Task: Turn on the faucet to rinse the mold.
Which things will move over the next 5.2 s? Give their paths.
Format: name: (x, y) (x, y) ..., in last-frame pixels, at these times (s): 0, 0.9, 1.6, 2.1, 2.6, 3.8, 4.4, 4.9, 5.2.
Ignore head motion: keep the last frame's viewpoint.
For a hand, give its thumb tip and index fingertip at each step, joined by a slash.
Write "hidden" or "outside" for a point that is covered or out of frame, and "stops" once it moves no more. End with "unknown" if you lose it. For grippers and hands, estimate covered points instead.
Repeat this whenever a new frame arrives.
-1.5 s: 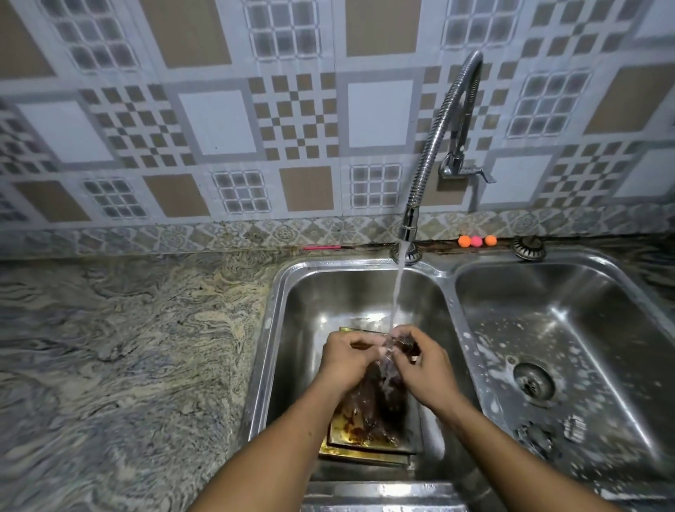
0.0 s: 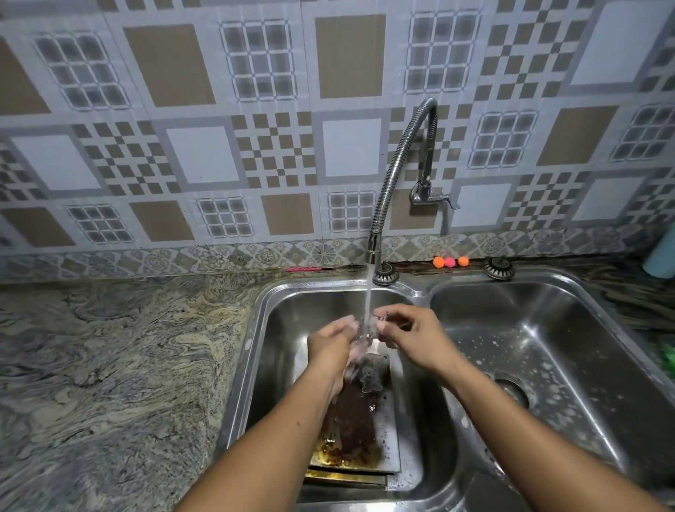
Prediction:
small metal cookie mold: (364, 340) (529, 450) hidden hidden hidden hidden hidden hidden hidden
flower-shaped metal cookie mold: (371, 377) (371, 377) (368, 387) (366, 394) (356, 393) (372, 340) (363, 336) (387, 341) (456, 359)
left hand: (358, 330)/(358, 325) (516, 433)/(508, 441) (394, 374)/(405, 386) (350, 402)/(355, 406) (357, 381)/(365, 389) (363, 336)/(363, 328) (356, 330)/(359, 335) (378, 337)/(380, 325) (442, 352)/(446, 345)
right hand: (377, 325)/(373, 317) (542, 436)/(542, 442) (422, 353)/(422, 365) (364, 404)/(362, 395) (352, 399)/(354, 390) (378, 345)/(378, 328) (373, 322)/(377, 325) (399, 345)/(401, 335) (478, 365)/(474, 353)

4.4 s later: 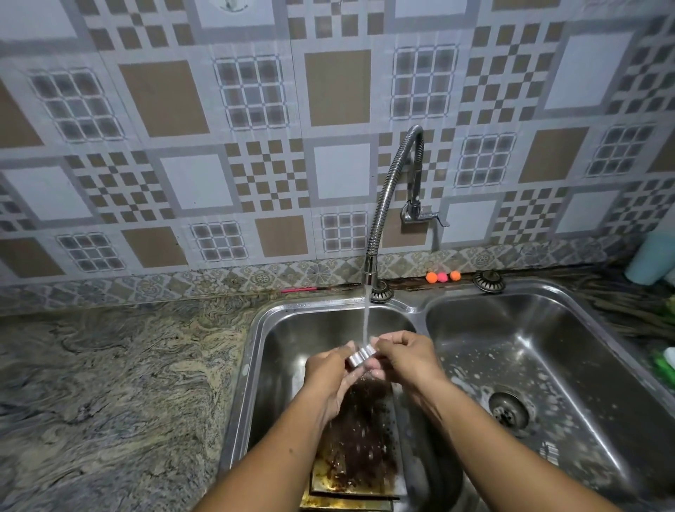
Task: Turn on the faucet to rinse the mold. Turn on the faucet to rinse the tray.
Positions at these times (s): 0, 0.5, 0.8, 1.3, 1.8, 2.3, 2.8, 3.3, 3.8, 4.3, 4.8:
flower-shaped metal cookie mold: (362, 356) (386, 360) (458, 374) (538, 470) hidden hidden hidden hidden hidden hidden hidden
stained golden baking tray: (356, 433) (356, 433) (356, 433) (356, 433) (356, 433) (357, 427) (363, 392) (373, 393) (364, 379) (374, 387) (403, 373)
left hand: (354, 351)/(358, 355) (377, 357)/(378, 344) (441, 368)/(445, 361) (529, 462)/(527, 470) (434, 387)/(444, 392) (339, 458)/(328, 450) (331, 399)/(334, 404) (365, 343)/(374, 360) (360, 377)/(355, 366) (339, 395)/(337, 384) (360, 380)/(359, 347)
right hand: (372, 342)/(375, 345) (398, 364)/(399, 353) (477, 380)/(472, 368) (556, 478)/(553, 467) (469, 379)/(464, 388) (382, 468)/(389, 470) (399, 390)/(395, 399) (387, 391)/(380, 364) (391, 368)/(395, 359) (404, 366)/(419, 354) (429, 367)/(451, 355)

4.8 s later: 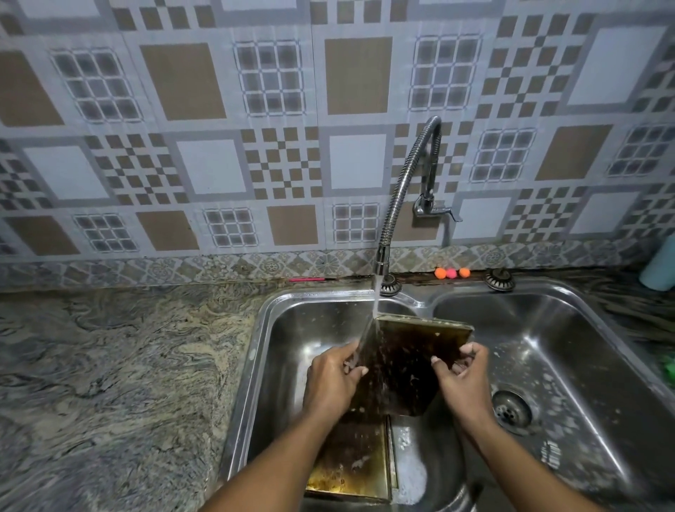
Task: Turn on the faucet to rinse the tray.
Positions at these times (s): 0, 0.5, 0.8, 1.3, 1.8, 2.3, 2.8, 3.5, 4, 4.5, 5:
stained golden baking tray: (408, 365) (362, 367) (353, 361) (373, 371) (357, 370) (361, 363) (389, 359) (375, 360) (357, 361) (370, 340) (420, 341)
left hand: (366, 370)/(366, 337) (338, 377)/(329, 372) (327, 372)/(311, 358) (357, 359)/(349, 354) (326, 366)/(315, 356) (323, 379)/(325, 383) (348, 348)/(349, 366) (344, 353)/(344, 363) (360, 321)/(373, 360) (343, 340)/(351, 340) (388, 346)/(384, 339)
right hand: (435, 361)/(458, 349) (389, 343)/(392, 335) (374, 334)/(372, 328) (395, 310)/(405, 306) (387, 352)/(381, 340) (390, 321)/(393, 332) (438, 316)/(433, 330) (411, 339)/(412, 342) (370, 382)/(364, 360) (415, 349)/(422, 357) (484, 368)/(471, 345)

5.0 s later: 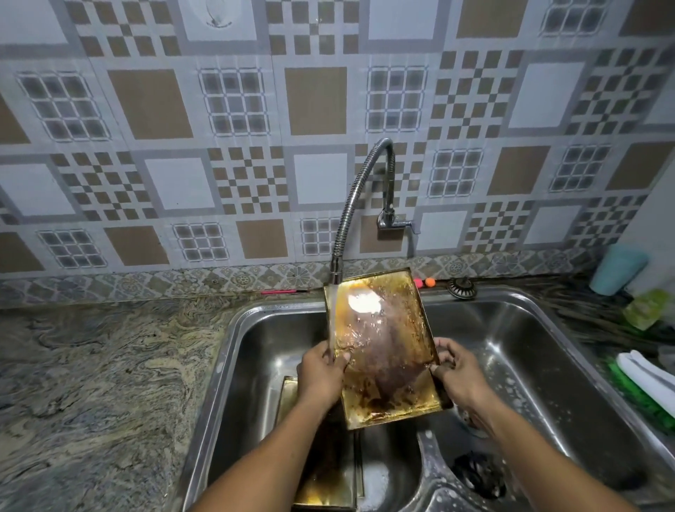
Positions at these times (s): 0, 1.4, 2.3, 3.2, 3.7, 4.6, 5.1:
stained golden baking tray: (382, 348) (489, 368) (483, 394) stops
stained golden baking tray: (322, 454) (322, 454) (322, 454) (319, 418) (324, 407) (334, 393) (342, 365)
stained golden baking tray: hidden hidden hidden (312, 470) (324, 452) (305, 469) (305, 469)
left hand: (349, 353)/(346, 347) (471, 391)/(460, 380) (390, 362)/(396, 369) (276, 416)/(290, 404) (280, 409)/(291, 402) (320, 353)/(331, 368) (321, 355)/(313, 329)
right hand: (439, 372)/(427, 350) (531, 392)/(527, 378) (419, 347)/(414, 343) (363, 438)/(358, 443) (372, 419)/(372, 419) (346, 370)/(345, 358) (350, 382)/(354, 372)

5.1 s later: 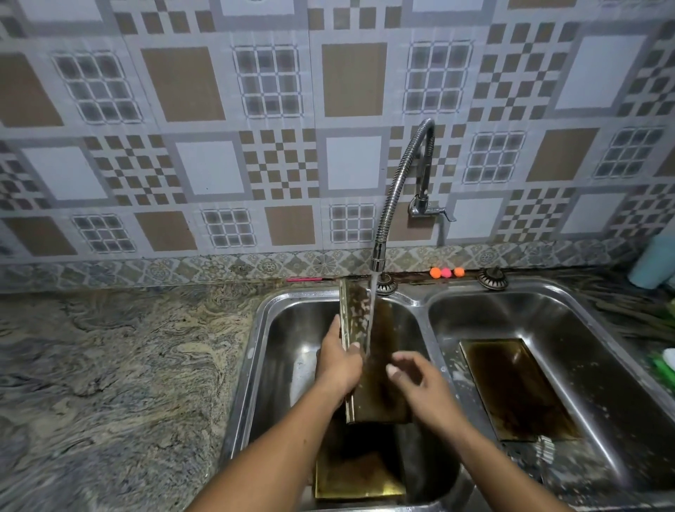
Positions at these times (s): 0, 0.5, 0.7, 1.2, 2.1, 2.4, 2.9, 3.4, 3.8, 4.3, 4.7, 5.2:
stained golden baking tray: (374, 354) (385, 364) (389, 362) (402, 374) (350, 360) (366, 358) (382, 390) (378, 372) (395, 342) (420, 323) (398, 360) (396, 348)
left hand: (355, 343)/(346, 317) (351, 359)/(339, 315) (357, 367)/(336, 325) (373, 384)/(350, 337) (338, 373)/(288, 333) (347, 367)/(318, 339) (373, 347)/(380, 364) (362, 356)/(373, 346) (353, 348)/(351, 322) (367, 352)/(364, 318) (352, 352)/(354, 334) (355, 383)/(357, 360)
right hand: (387, 372)/(390, 361) (417, 365)/(428, 337) (421, 372)/(439, 320) (429, 398)/(459, 350) (388, 375)/(378, 324) (372, 349)/(355, 301) (372, 326)/(369, 318) (370, 337)/(361, 332) (427, 355)/(442, 351) (470, 343)/(472, 311) (438, 376)/(442, 355) (444, 354)/(437, 329)

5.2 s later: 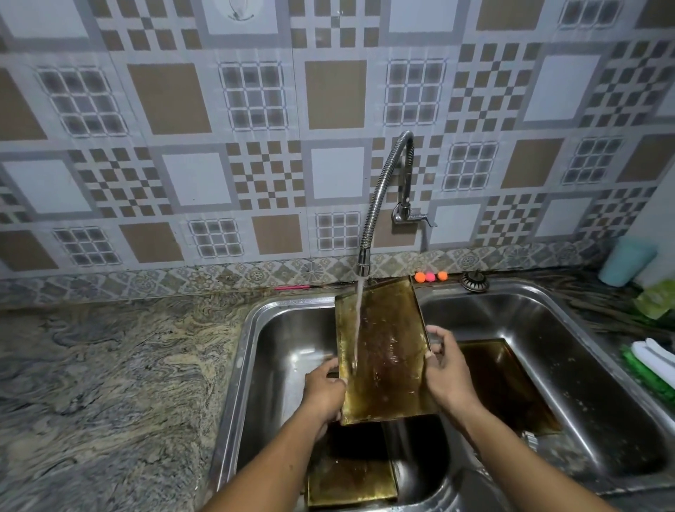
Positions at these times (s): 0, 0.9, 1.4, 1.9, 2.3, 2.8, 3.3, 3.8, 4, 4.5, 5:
stained golden baking tray: (384, 352) (408, 329) (424, 351) (508, 370) (497, 385) stops
stained golden baking tray: (351, 459) (351, 459) (351, 459) (351, 459) (351, 459) (351, 459) (347, 433) (352, 405) (359, 393) (348, 375) (365, 390)
left hand: (345, 387)/(346, 364) (368, 352)/(371, 349) (386, 344)/(389, 345) (497, 391)/(485, 378) (506, 400)/(485, 380) (399, 371)/(409, 369) (331, 447)/(325, 439) (312, 416)/(317, 425) (337, 395)/(343, 403) (346, 358)/(340, 336) (338, 374)/(335, 324)
right hand: (430, 355)/(423, 330) (466, 343)/(460, 316) (473, 363)/(472, 350) (565, 381)/(549, 361) (535, 401)/(528, 385) (434, 348)/(426, 343) (367, 446)/(373, 447) (379, 379)/(374, 383) (374, 368)/(372, 341) (364, 387)/(365, 373) (389, 365)/(393, 346)

